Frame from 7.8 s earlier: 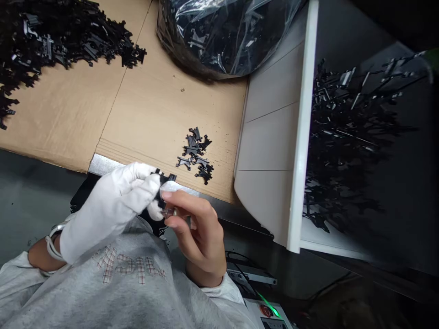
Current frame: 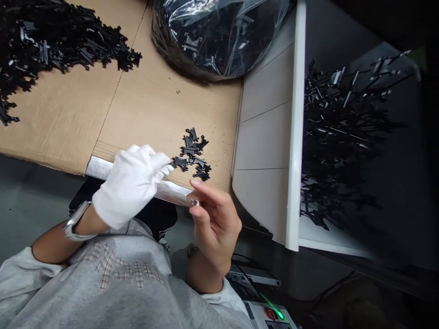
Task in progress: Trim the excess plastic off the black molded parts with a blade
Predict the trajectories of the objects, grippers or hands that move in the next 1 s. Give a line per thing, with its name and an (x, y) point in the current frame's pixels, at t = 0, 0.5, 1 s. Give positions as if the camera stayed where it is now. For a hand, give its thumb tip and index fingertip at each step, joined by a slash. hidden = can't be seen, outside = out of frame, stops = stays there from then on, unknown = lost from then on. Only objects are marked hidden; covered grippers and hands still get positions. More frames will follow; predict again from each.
slim metal trimming knife: (194, 202) (215, 201) (213, 197)
black molded plastic part: (169, 164) (179, 157) (179, 157)
left hand: (166, 162)/(163, 169) (170, 141)/(164, 138) (22, 115)/(23, 121)
right hand: (182, 204)/(185, 178) (214, 201)/(218, 183) (204, 198)/(209, 180)

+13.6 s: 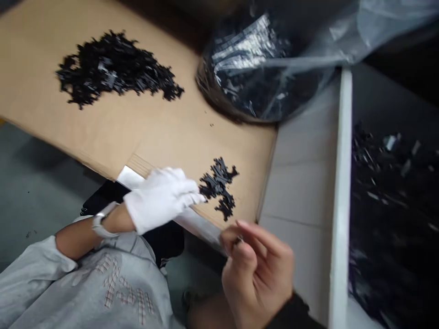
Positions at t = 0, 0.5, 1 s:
slim metal trimming knife: (238, 241) (240, 236) (242, 232)
left hand: (197, 195)/(187, 204) (95, 108)/(79, 96) (77, 91)/(82, 100)

